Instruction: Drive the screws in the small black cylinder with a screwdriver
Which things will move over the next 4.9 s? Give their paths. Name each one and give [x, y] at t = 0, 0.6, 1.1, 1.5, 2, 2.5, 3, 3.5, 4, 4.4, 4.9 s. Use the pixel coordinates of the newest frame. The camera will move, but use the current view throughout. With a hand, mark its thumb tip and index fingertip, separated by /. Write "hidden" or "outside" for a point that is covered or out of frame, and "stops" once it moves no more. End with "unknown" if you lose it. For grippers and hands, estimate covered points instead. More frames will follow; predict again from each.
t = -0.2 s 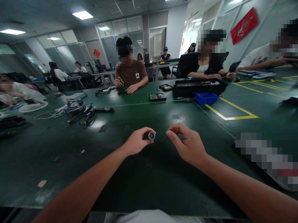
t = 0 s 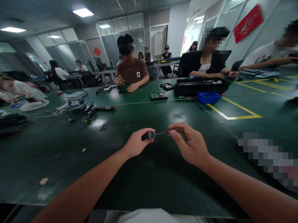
right hand: [171, 132]/[168, 129] [169, 135]/[165, 134] [168, 136]/[164, 136] [171, 128]/[169, 129] [173, 127]/[170, 128] [167, 137]/[163, 135] [167, 137]/[163, 133] [169, 135]/[164, 126] [169, 131]/[167, 130] [178, 119]/[174, 124] [173, 128]/[171, 130]

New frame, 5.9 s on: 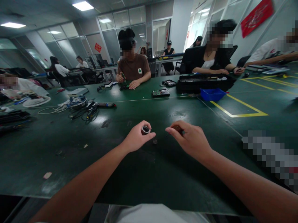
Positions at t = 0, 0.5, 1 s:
small black cylinder with silver rim: [145, 130] [149, 141] [148, 141]
left hand: [155, 133]/[151, 130] [154, 146]/[157, 143] [151, 144]/[154, 141]

